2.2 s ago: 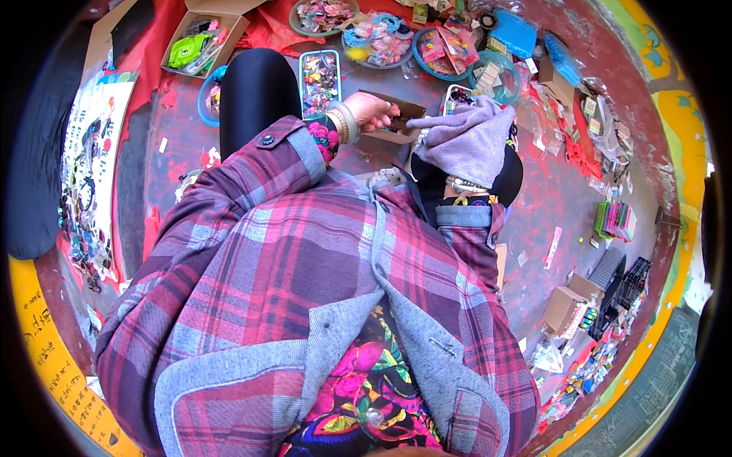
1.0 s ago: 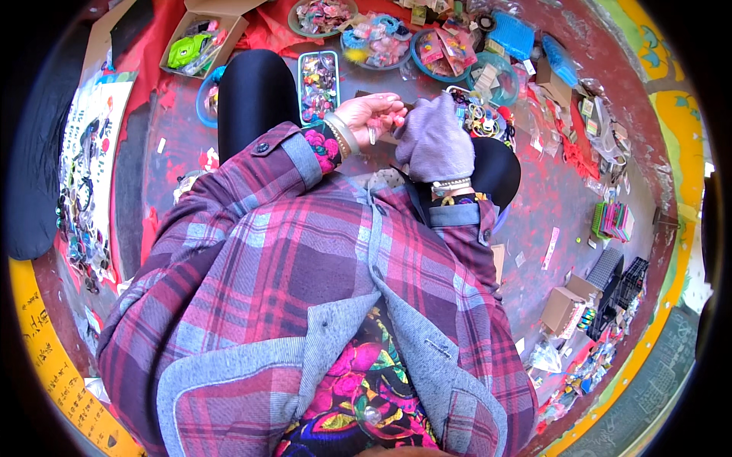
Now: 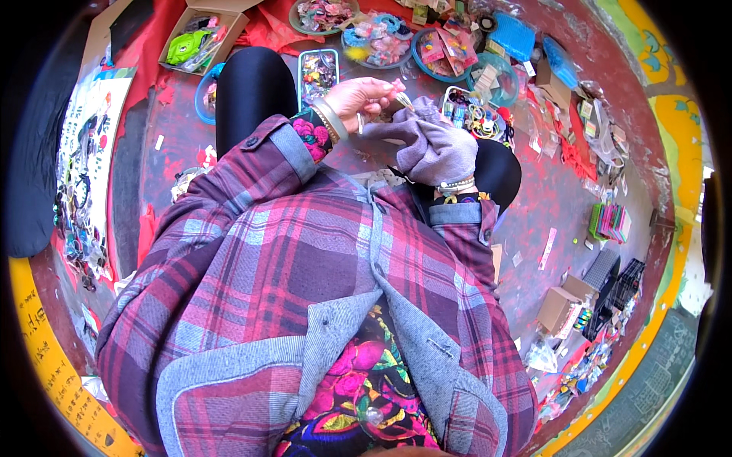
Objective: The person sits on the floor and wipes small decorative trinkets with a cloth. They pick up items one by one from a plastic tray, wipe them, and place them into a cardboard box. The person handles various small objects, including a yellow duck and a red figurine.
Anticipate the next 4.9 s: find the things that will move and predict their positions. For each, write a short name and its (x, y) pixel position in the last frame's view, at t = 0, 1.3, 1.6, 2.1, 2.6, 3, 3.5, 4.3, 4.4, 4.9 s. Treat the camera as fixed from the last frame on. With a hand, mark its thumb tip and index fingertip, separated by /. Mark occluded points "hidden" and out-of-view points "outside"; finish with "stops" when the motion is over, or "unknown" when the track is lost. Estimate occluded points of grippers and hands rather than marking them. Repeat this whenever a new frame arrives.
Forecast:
purple cloth: (433, 144) (443, 138) (445, 134) (432, 144) (467, 136) (466, 138) (457, 140) (456, 142) (454, 141) (414, 144)
small pink hair clip: (403, 98) (395, 75) (405, 98) (411, 121) (394, 100) (388, 116) (396, 115) hidden hidden hidden
slim pale hair clip: (360, 123) (351, 112) (353, 125) (360, 127) (366, 130) (370, 131) (361, 135) (377, 137) (382, 132) hidden
left hand: (390, 86)/(400, 88) (378, 71)/(386, 70) (393, 93)/(398, 90) (411, 129)/(415, 126) (393, 101)/(396, 103) (392, 105)/(407, 104) (401, 113)/(412, 107) (385, 99)/(396, 109) (386, 88)/(405, 94) (375, 66)/(417, 80)
right hand: (416, 132)/(403, 122) (425, 133)/(428, 115) (420, 130)/(424, 115) (403, 129)/(410, 118) (453, 109)/(478, 92) (431, 123)/(460, 105) (441, 124)/(454, 116) (442, 129)/(441, 122) (438, 128)/(438, 120) (395, 117)/(399, 108)

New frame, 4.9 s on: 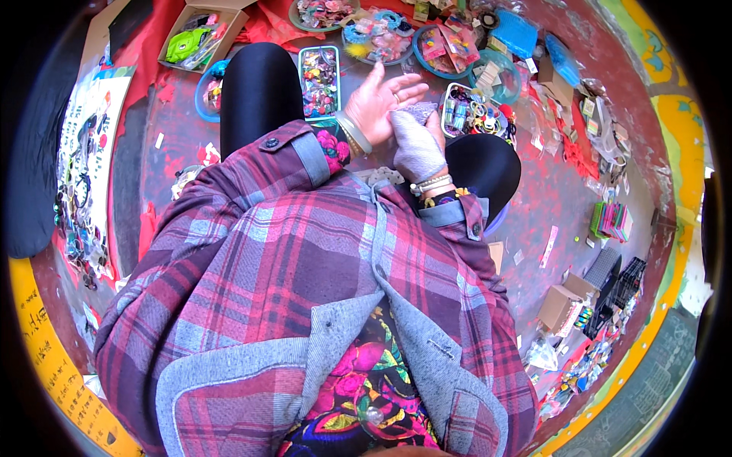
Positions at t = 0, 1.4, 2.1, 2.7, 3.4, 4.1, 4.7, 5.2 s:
purple cloth: (416, 143) (485, 127) (490, 55) (456, 58) (455, 66) (455, 69) (465, 77) (431, 136)
large silver snap hair clip: hidden hidden hidden hidden hidden hidden (332, 42) (353, 72)
small teal hair clip: hidden hidden hidden hidden hidden hidden (349, 57) (379, 108)
small clear plastic bag: hidden hidden hidden hidden hidden hidden (345, 49) (375, 89)
left hand: (376, 64)/(419, 78) (380, 100)/(378, 106) (317, 112)/(311, 113) (325, 64)/(309, 59) (327, 68)/(308, 60) (320, 82)/(317, 75) (339, 50)/(343, 41) (361, 87)/(381, 67)
right hand: (397, 115)/(400, 106) (519, 105)/(507, 91) (525, 39)/(490, 15) (485, 38)/(451, 36) (481, 48)/(447, 47) (486, 44)/(439, 49) (488, 45)/(449, 41) (439, 102)/(426, 96)

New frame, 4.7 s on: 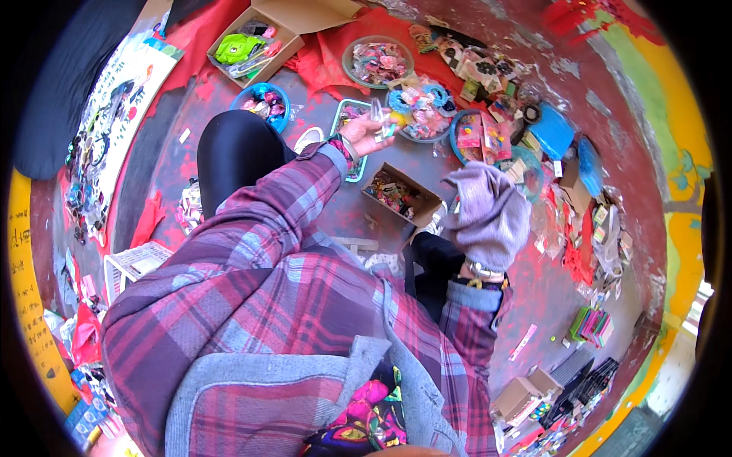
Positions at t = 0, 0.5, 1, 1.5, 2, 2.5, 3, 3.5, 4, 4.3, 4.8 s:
purple cloth: (487, 214) (435, 261) (424, 296) (421, 279) (431, 271) (450, 247) (454, 244) (450, 248) (417, 276) (393, 276) (399, 278)
large silver snap hair clip: (376, 111) (383, 180) (393, 232) (388, 218) (373, 191) (359, 177) (365, 182) (372, 188) (374, 198) (375, 201) (364, 215)
small teal hair clip: (388, 131) (396, 223) (398, 275) (410, 255) (433, 247) (451, 220) (456, 216) hidden hidden hidden hidden
small clear plastic bag: (387, 122) (399, 204) (398, 262) (394, 248) (383, 221) (369, 206) (377, 207) (388, 213) (391, 231) (396, 234) (399, 232)
yellow duck hair tie: hidden (398, 209) (399, 259) (394, 250) (384, 214) (371, 203) (379, 208) (389, 211) (395, 226) (402, 229) (408, 230)
left hand: (381, 123)/(388, 112) (386, 203)/(412, 179) (392, 259)/(423, 232) (392, 242)/(414, 217) (376, 212)/(397, 190) (364, 195)/(380, 180) (373, 201)/(382, 191) (378, 206)/(395, 197) (382, 213)/(402, 206) (380, 215)/(400, 209) (383, 198)/(390, 204)
right hand: (522, 189)/(487, 167) (454, 233)/(444, 222) (423, 260)/(423, 243) (420, 252)/(420, 239) (442, 248)/(441, 240) (462, 218)/(456, 219) (459, 224)/(463, 218) (467, 226)/(464, 223) (438, 237)/(444, 226) (410, 238)/(409, 236) (415, 238)/(414, 243)

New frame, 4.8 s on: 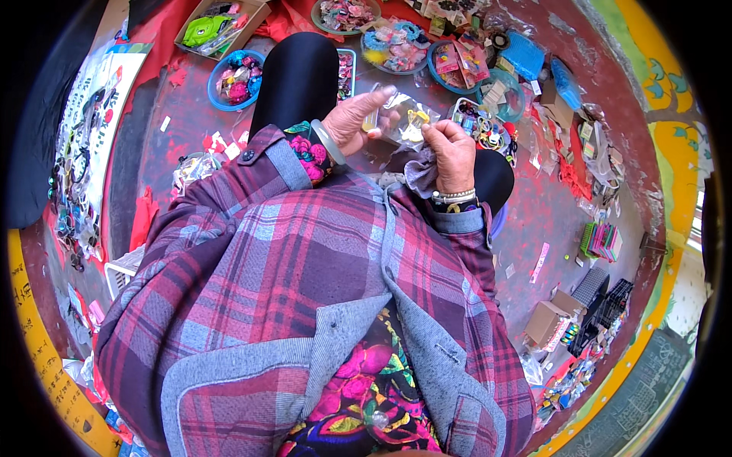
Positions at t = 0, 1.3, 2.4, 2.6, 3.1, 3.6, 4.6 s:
yellow duck hair tie: (416, 120) (405, 128) (403, 126) (403, 125) (405, 123) (411, 132) (412, 119)
left hand: (387, 92)/(394, 100) (398, 109)/(399, 105) (398, 114)/(399, 118) (395, 112)/(395, 115) (393, 112)/(398, 114) (399, 120)/(401, 123) (397, 104)/(396, 115)

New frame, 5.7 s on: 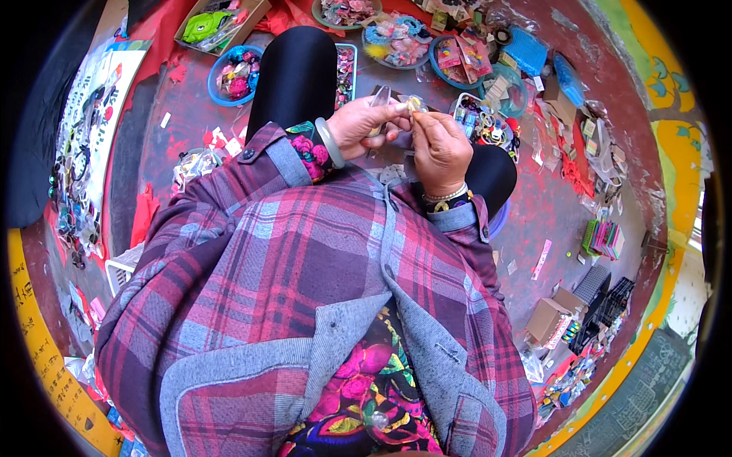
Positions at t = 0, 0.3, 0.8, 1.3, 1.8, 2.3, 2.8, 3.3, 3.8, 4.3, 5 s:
purple cloth: (411, 168) (411, 169) (408, 170) (402, 161) (404, 162) (407, 157) (424, 161) (433, 161) (409, 169) (420, 159) (418, 162)
large silver snap hair clip: (381, 98) (381, 98) (376, 97) (390, 115) (386, 111) (388, 110) (373, 89) (369, 88) (368, 87) (360, 80) (368, 85)
small clear plastic bag: (413, 107) (413, 107) (400, 112) (405, 126) (405, 120) (411, 119) (398, 122) (408, 110) (402, 99) (406, 95) (403, 114)
yellow duck hair tie: (414, 105) (413, 105) (403, 110) (407, 124) (406, 113) (414, 113) (406, 125) (411, 114) (404, 105) (410, 97) (406, 114)
left hand: (399, 107)/(406, 113) (398, 109)/(404, 114) (395, 108)/(399, 116) (400, 122)/(401, 125) (408, 123)/(400, 125) (394, 123)/(399, 114) (389, 103)/(392, 103) (389, 100)/(390, 105) (392, 96)/(391, 100) (384, 88)/(383, 95) (387, 99)/(393, 98)
right hand: (417, 123)/(418, 113) (415, 126)/(416, 115) (408, 126)/(410, 116) (415, 125)/(413, 122) (415, 125)/(411, 125) (422, 119)/(420, 119) (448, 122)/(440, 129) (467, 112)/(452, 117) (415, 118)/(418, 107) (449, 112)/(432, 111) (440, 115)/(437, 114)

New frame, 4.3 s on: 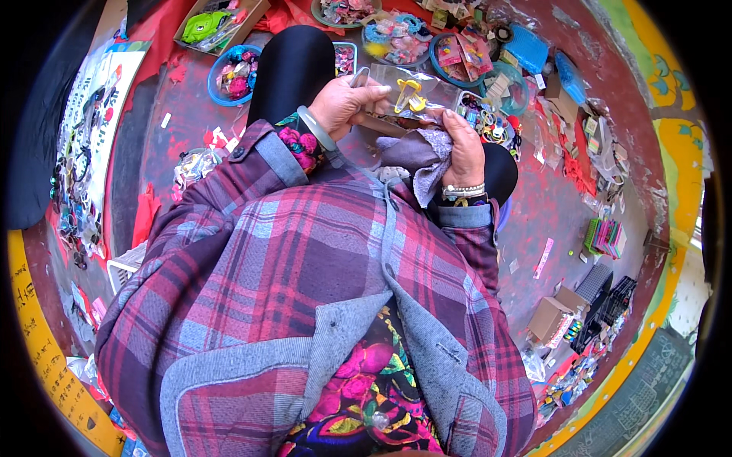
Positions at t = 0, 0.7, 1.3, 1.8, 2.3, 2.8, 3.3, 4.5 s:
large silver snap hair clip: (359, 79) (367, 84) (370, 91) (375, 98) (382, 105) (366, 88) (180, 112) (390, 149)
small clear plastic bag: (406, 94) (403, 113) (405, 115) (405, 122) (402, 122) (404, 111) hidden hidden
yellow duck hair tie: (409, 96) (406, 113) (407, 114) (407, 120) (407, 118) (436, 116) (455, 116) (418, 123)
left hand: (383, 87)/(382, 93) (387, 97)/(392, 96) (393, 104)/(400, 100) (394, 108)/(402, 103) (395, 114)/(405, 109) (385, 97)/(389, 95) (194, 110)/(193, 102) (387, 131)/(417, 123)
right hand: (449, 111)/(432, 110) (440, 114)/(437, 113) (433, 120)/(426, 111) (420, 128)/(415, 119) (414, 128)/(412, 115) (444, 118)/(445, 110) (461, 119)/(455, 111) (426, 120)/(412, 114)

